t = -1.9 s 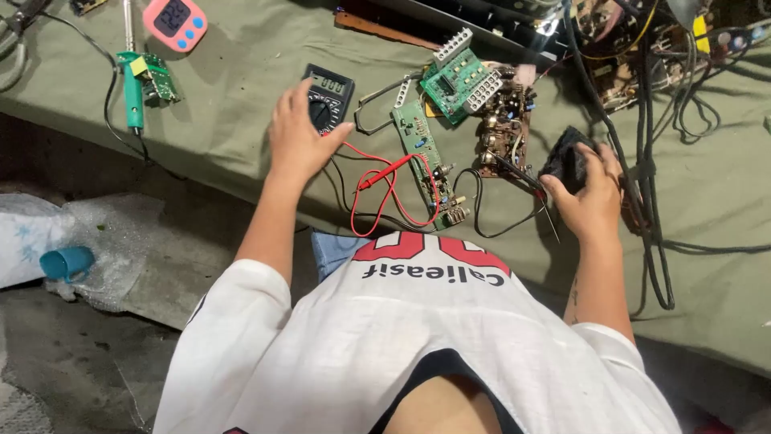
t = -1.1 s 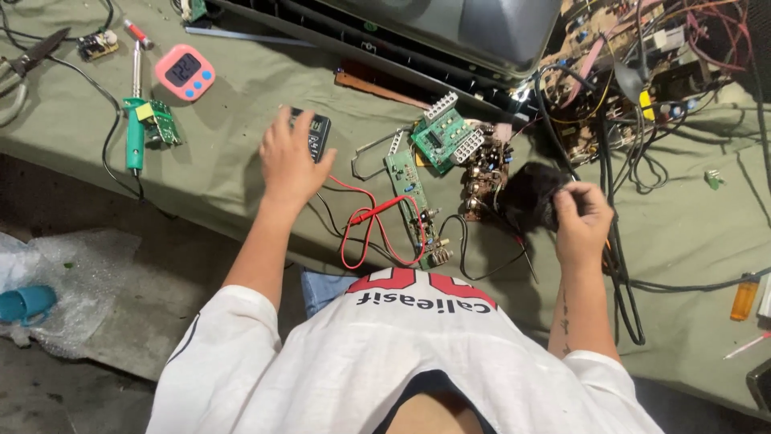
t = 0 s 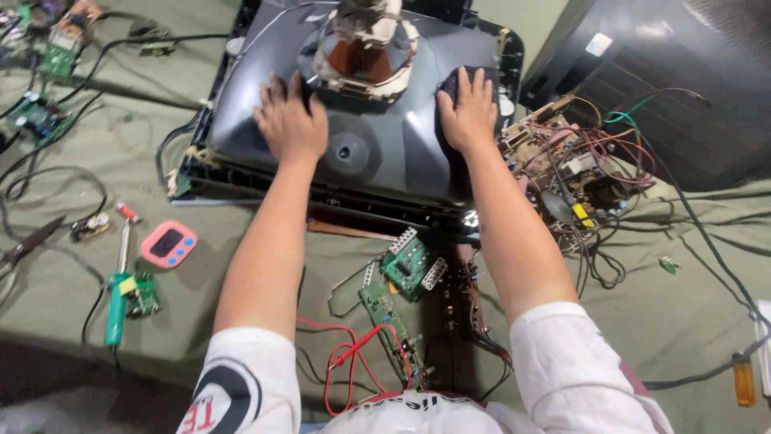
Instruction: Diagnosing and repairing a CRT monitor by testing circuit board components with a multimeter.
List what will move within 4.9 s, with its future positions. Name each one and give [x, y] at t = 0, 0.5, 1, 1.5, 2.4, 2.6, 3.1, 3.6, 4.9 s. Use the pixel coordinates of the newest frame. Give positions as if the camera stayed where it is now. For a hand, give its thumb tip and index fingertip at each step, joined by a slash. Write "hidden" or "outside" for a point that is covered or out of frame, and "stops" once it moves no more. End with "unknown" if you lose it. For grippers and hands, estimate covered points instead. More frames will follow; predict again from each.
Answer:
black cleaning cloth: [451, 106] [465, 122] [465, 112] [466, 107] [448, 102] [455, 77] [463, 63] [448, 122] [457, 79]
right hand: [442, 91]/[462, 68] [434, 130]/[460, 98] [450, 104]/[456, 105] [431, 89]/[474, 77] [424, 102]/[430, 74] [435, 72]/[446, 48] [440, 53]/[458, 35] [404, 136]/[431, 101] [426, 80]/[448, 52]

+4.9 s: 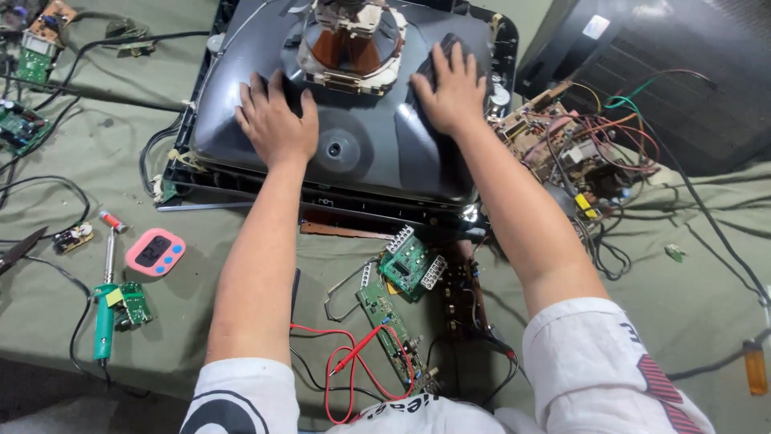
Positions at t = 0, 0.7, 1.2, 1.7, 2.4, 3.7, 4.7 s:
black cleaning cloth: [446, 70] [416, 99] [429, 90] [392, 121] [364, 126] [279, 86] [274, 95]
right hand: [413, 71]/[435, 42] [383, 128]/[401, 71] [398, 87]/[431, 62] [365, 127]/[381, 94] [389, 83]/[403, 72] [385, 97]/[406, 66] [376, 103]/[401, 68]

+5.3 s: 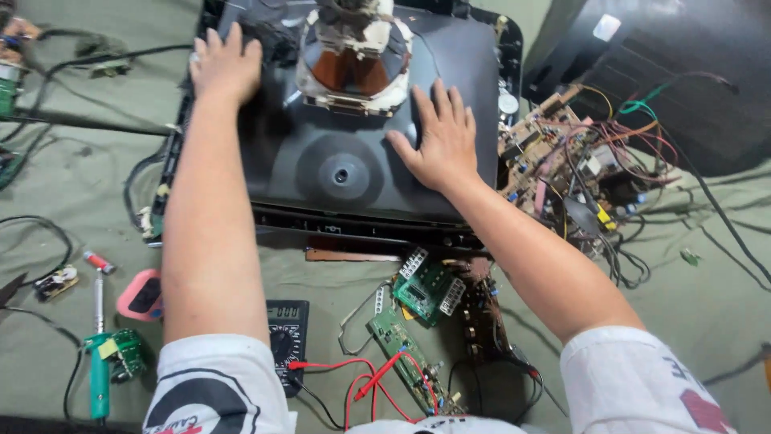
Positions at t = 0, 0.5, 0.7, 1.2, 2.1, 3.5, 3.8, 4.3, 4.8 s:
black cleaning cloth: [265, 46] [261, 95] [258, 116] [269, 85] [270, 84] [280, 94] [288, 129] [284, 59] [280, 66]
left hand: [253, 40]/[232, 22] [246, 100]/[232, 73] [255, 138]/[241, 105] [267, 96]/[256, 69] [262, 95]/[249, 68] [276, 98]/[272, 69] [286, 136]/[277, 103] [281, 64]/[264, 41] [265, 71]/[256, 47]
right hand: [390, 131]/[413, 85] [383, 140]/[410, 93] [382, 144]/[409, 97] [385, 137]/[412, 91] [387, 145]/[416, 97] [396, 147]/[425, 97] [398, 151]/[428, 100] [395, 138]/[421, 88] [381, 135]/[408, 85]

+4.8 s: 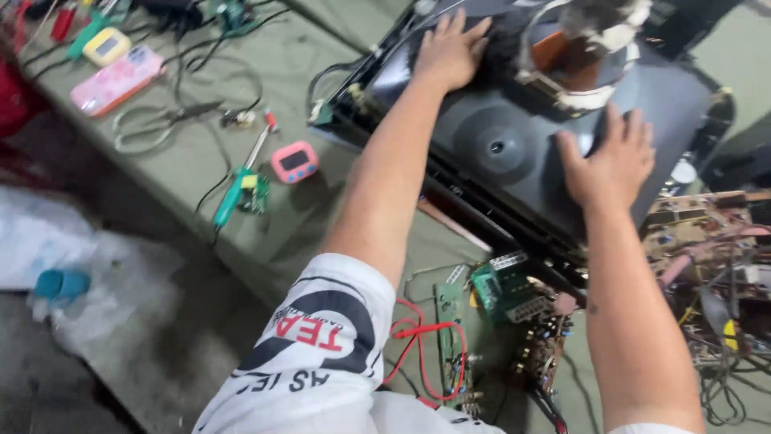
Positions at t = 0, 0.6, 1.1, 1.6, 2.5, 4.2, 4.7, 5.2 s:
black cleaning cloth: [496, 43] [463, 75] [471, 67] [456, 73] [449, 71] hidden hidden hidden
left hand: [484, 41]/[487, 19] [454, 74]/[458, 53] [467, 65]/[461, 61] [458, 74]/[446, 46] [458, 75]/[443, 42] unknown
right hand: [560, 135]/[610, 106] [563, 128]/[612, 101] [573, 118]/[625, 94] [557, 121]/[612, 96] [552, 119]/[609, 93] [631, 257]/[630, 262] unknown

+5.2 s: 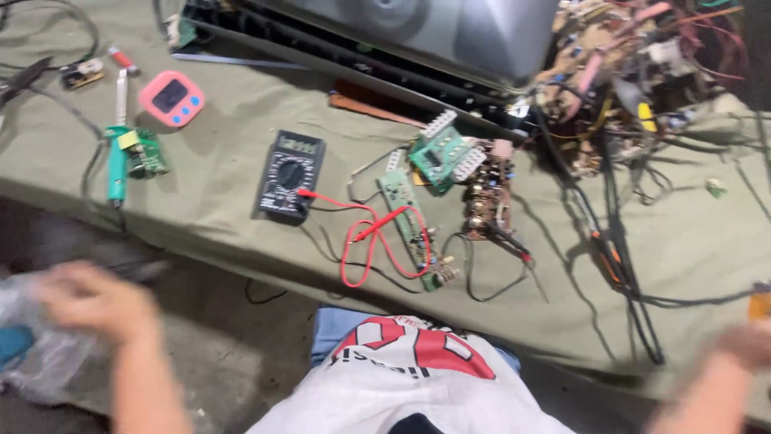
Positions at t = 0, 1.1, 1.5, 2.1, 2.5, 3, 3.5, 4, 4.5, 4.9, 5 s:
black cleaning cloth: hidden [421, 265] [446, 246] [491, 167] [530, 69] outside outside outside outside outside outside
left hand: [62, 277]/[56, 273] [408, 270]/[407, 263] [433, 247]/[440, 240] [363, 240]/[365, 227] [362, 236]/[353, 215] [363, 229]/[356, 215] [364, 232]/[356, 220] [363, 234]/[360, 219] [358, 233]/[353, 220] stops
right hand: outside/[740, 270] [427, 302]/[424, 247] [422, 255]/[422, 224] [495, 163]/[498, 144] [549, 65]/[551, 44] [458, 39]/outside outside [439, 49]/outside [427, 46]/outside [431, 9]/outside outside

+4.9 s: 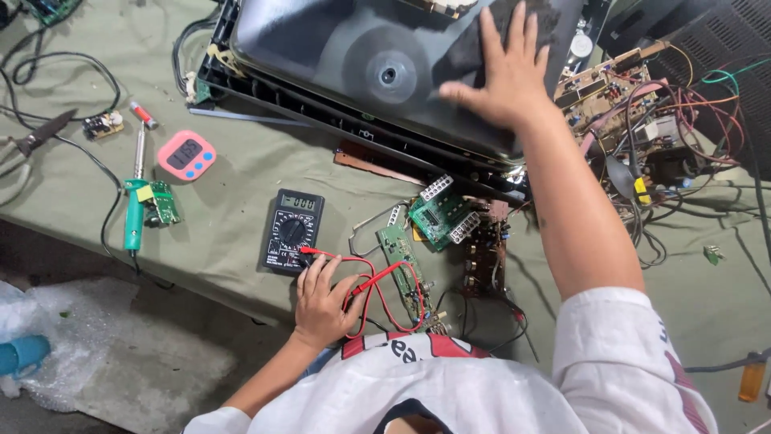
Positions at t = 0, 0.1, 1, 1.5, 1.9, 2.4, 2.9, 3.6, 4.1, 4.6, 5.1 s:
black cleaning cloth: [499, 39] [509, 16] outside [496, 52] [496, 6] [490, 54] [488, 37] [449, 63] [510, 51] [500, 61] [478, 83]
right hand: [438, 91]/[485, 8] [447, 60]/outside [473, 10]/outside [439, 101]/[471, 37] [440, 44]/outside [431, 101]/[494, 13] [448, 63]/[500, 2] [403, 105]/[436, 37] [478, 66]/[530, 10] [455, 87]/[504, 20] [426, 130]/[476, 55]

